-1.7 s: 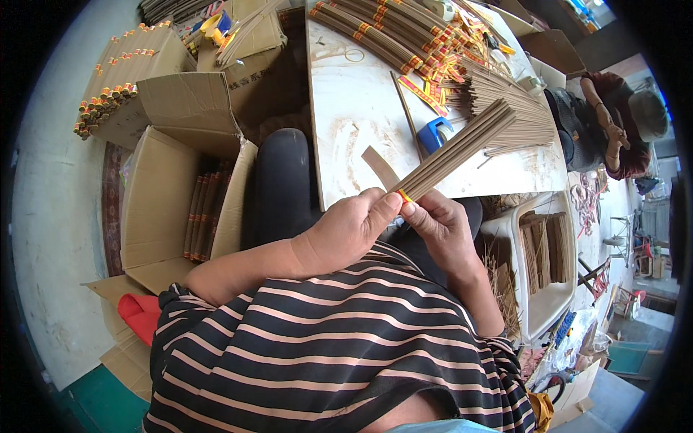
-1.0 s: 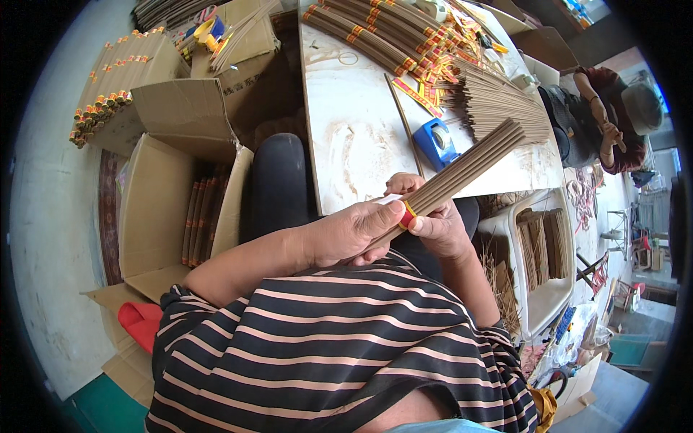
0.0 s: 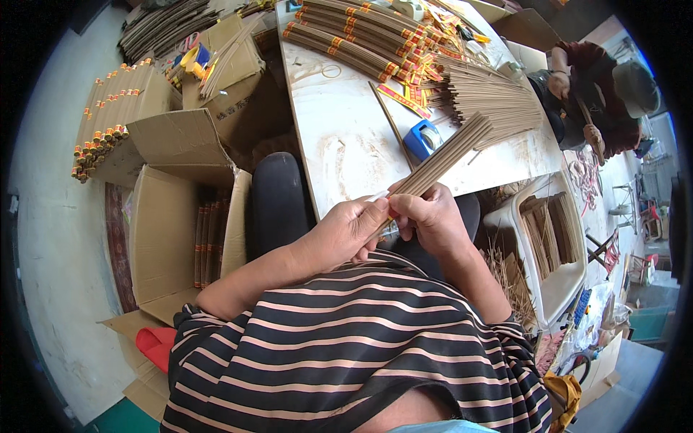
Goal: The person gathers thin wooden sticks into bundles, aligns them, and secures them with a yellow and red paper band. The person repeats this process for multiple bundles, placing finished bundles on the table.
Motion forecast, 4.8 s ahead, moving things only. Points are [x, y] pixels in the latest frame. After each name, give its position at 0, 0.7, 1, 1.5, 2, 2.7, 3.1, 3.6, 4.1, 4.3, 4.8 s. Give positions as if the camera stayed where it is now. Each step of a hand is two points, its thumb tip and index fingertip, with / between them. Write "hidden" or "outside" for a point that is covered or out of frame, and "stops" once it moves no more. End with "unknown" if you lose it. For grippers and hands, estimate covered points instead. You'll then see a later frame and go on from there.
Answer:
bundle of thin wooden sticks: [414, 186] [414, 179] [412, 177] [403, 158] [402, 153] [401, 151] [398, 147] [384, 130] [421, 133] stops
yellow and red paper band: [389, 211] [382, 204] [382, 204] [381, 188] [384, 184] [383, 179] [375, 187] [379, 141] [424, 129] [425, 127] [426, 123]
left hand: [385, 199]/[387, 230] [386, 212]/[383, 188] [389, 217]/[383, 177] [376, 208]/[377, 164] [378, 194]/[380, 150] [378, 198]/[389, 152] [363, 180]/[386, 187] [381, 136]/[390, 150] [426, 127]/[425, 138] [427, 124]/[427, 134] [427, 119]/[427, 131]
right hand: [394, 199]/[388, 201] [390, 196]/[387, 193] [390, 192]/[385, 185] [384, 166]/[383, 171] [384, 170]/[384, 157] [392, 183]/[388, 155] [373, 204]/[386, 167] [459, 146]/[455, 141] [440, 154]/[440, 158] [433, 155]/[435, 157] [454, 163]/[451, 165]

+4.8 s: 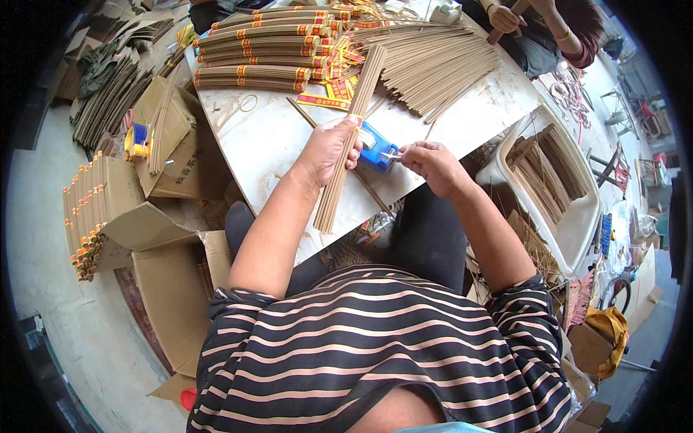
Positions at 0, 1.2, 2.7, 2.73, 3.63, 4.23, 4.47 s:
bundle of thin wooden sticks: [350, 135] [349, 147] [336, 186] [336, 186] [338, 193] [333, 184] [330, 183]
yellow and red paper band: [354, 121] [348, 149] [337, 186] [337, 186] [337, 197] [328, 204] [325, 211]
left hand: [353, 117]/[360, 129] [353, 152]/[363, 155] [351, 200]/[351, 164] [351, 199]/[350, 164] [350, 222]/[356, 182] [313, 202]/[344, 205] [303, 206]/[342, 193]
right hand: [403, 151]/[401, 153] [396, 170]/[397, 171] [344, 193]/[361, 192] [343, 193]/[361, 191] [340, 206]/[352, 192] [334, 215]/[344, 194] [331, 215]/[342, 199]

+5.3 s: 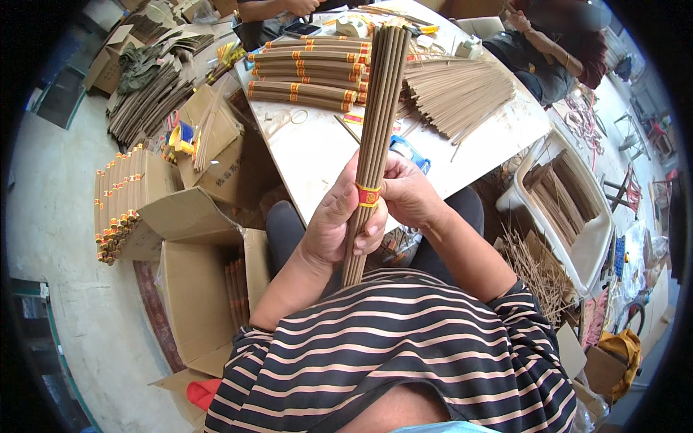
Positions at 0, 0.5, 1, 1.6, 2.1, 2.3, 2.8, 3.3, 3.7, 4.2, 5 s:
bundle of thin wooden sticks: [371, 162] [335, 139] [313, 169] [318, 183] [324, 176] [330, 182] [320, 179] [319, 167] [326, 171] [322, 167] [333, 291]
yellow and red paper band: [367, 195] [338, 171] hidden hidden hidden hidden hidden hidden hidden hidden [309, 322]
left hand: [344, 186]/[380, 155] [344, 161]/[338, 143] [269, 100]/[273, 107] [280, 96]/[280, 95] [350, 112]/[315, 79] [350, 140]/[286, 70] [354, 176]/[333, 176] [353, 145]/[330, 143] [363, 162]/[342, 172] [356, 147]/[336, 162] [364, 241]/[374, 249]
right hand: [370, 182]/[367, 172] [365, 173]/[368, 168] [314, 196]/[325, 185] [313, 216]/[329, 203] [302, 197]/[303, 178] [307, 197]/[310, 178] [309, 214]/[304, 192] [311, 200]/[311, 172] [311, 202]/[315, 172] [311, 215]/[305, 187] [356, 215]/[362, 221]

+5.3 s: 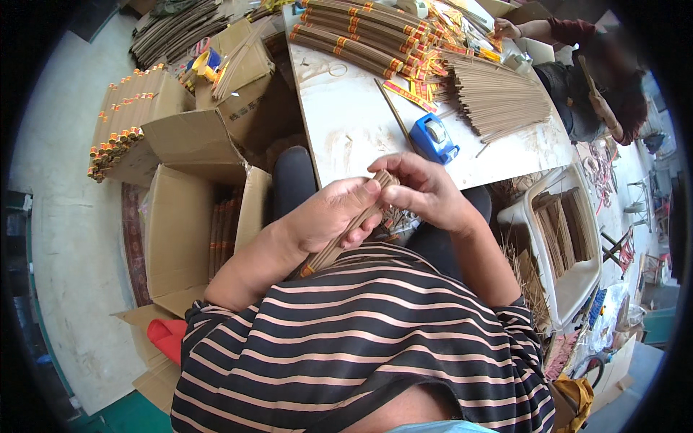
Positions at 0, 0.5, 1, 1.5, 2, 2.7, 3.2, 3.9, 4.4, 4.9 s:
bundle of thin wooden sticks: [342, 234] [343, 223] [329, 203] [330, 200] [331, 200] [333, 201] [334, 201] [334, 200] [340, 211] [354, 220]
yellow and red paper band: [309, 268] [310, 254] hidden hidden hidden hidden hidden hidden hidden hidden
yellow and red paper band: hidden [405, 94] [405, 94] [405, 94] [407, 95] [425, 95] [425, 111] [419, 97] [378, 150] [390, 171]
left hand: [374, 180]/[383, 209] [373, 180]/[378, 206] [352, 164]/[362, 191] stops
right hand: [385, 183]/[376, 175] [386, 154]/[380, 150] [420, 109]/[427, 104] [435, 106]/[435, 102] [424, 108]/[431, 107] [443, 103]/[446, 104] [447, 108]/[447, 108] [434, 114]/[435, 110] [406, 179]/[404, 182] [392, 192]/[397, 201]

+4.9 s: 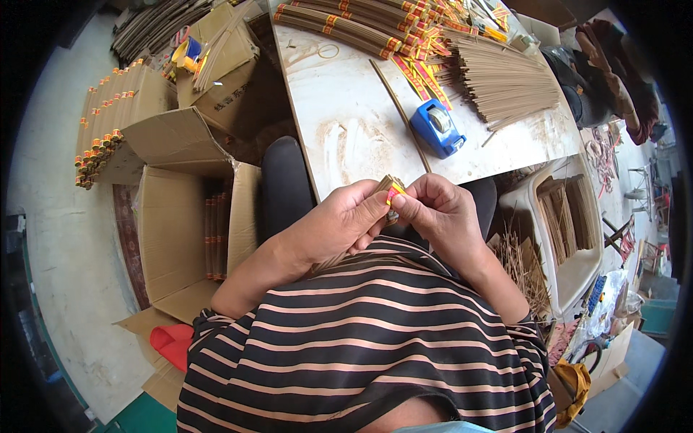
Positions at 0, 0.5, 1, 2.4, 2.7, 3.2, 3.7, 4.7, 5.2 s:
bundle of thin wooden sticks: [352, 229] [355, 232] [361, 237] [375, 255] [386, 260] [384, 260] [382, 262] [357, 245] [350, 252]
yellow and red paper band: [395, 194] [400, 196] [404, 204] [417, 239] [417, 237] [412, 246] [412, 263] [401, 237] [404, 228]
left hand: [388, 191]/[398, 207] [383, 190]/[396, 213] [382, 192]/[390, 221] [415, 232]/[406, 182] [427, 234]/[404, 180] [425, 234]/[405, 188] [404, 225]/[411, 196] [387, 209]/[388, 177] [375, 204]/[385, 204]
right hand: [395, 198]/[400, 206] [394, 201]/[403, 210] [391, 211]/[407, 211] [410, 246]/[407, 226] [424, 251]/[419, 237] [425, 246]/[413, 227] [432, 248]/[417, 233] [426, 275]/[444, 231] [394, 219]/[391, 218]

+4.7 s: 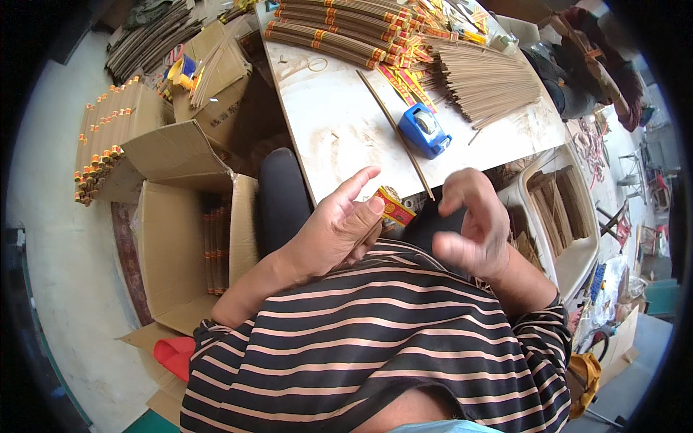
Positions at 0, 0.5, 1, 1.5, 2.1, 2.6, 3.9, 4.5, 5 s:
bundle of thin wooden sticks: [355, 238] [349, 244] [348, 250] [359, 255] [364, 244] [369, 177] [372, 173] [372, 172] [371, 186]
yellow and red paper band: hidden hidden hidden hidden hidden [365, 184] [374, 170] [372, 170] [358, 203]
yellow and red paper band: [394, 207] [378, 202] [382, 208] [397, 212] [402, 203] [422, 106] [418, 108] [419, 106] [430, 108]
piece of clear tape: hidden hidden hidden hidden hidden hidden [440, 158] [437, 162] [468, 135]
left hand: [381, 199]/[381, 175] [370, 195]/[379, 198] [366, 195]/[387, 207] [384, 208]/[402, 213] [397, 196]/[403, 220] [423, 99]/[419, 117] [427, 101]/[425, 114] [425, 102]/[424, 116] [437, 108]/[435, 122]
right hand: [422, 257]/[436, 216] [388, 210]/[386, 211] [389, 218]/[394, 213] [392, 233]/[396, 200] [396, 223]/[407, 195] [439, 135]/[443, 140] [446, 157]/[443, 162] [443, 157]/[440, 162] [481, 144]/[476, 145]

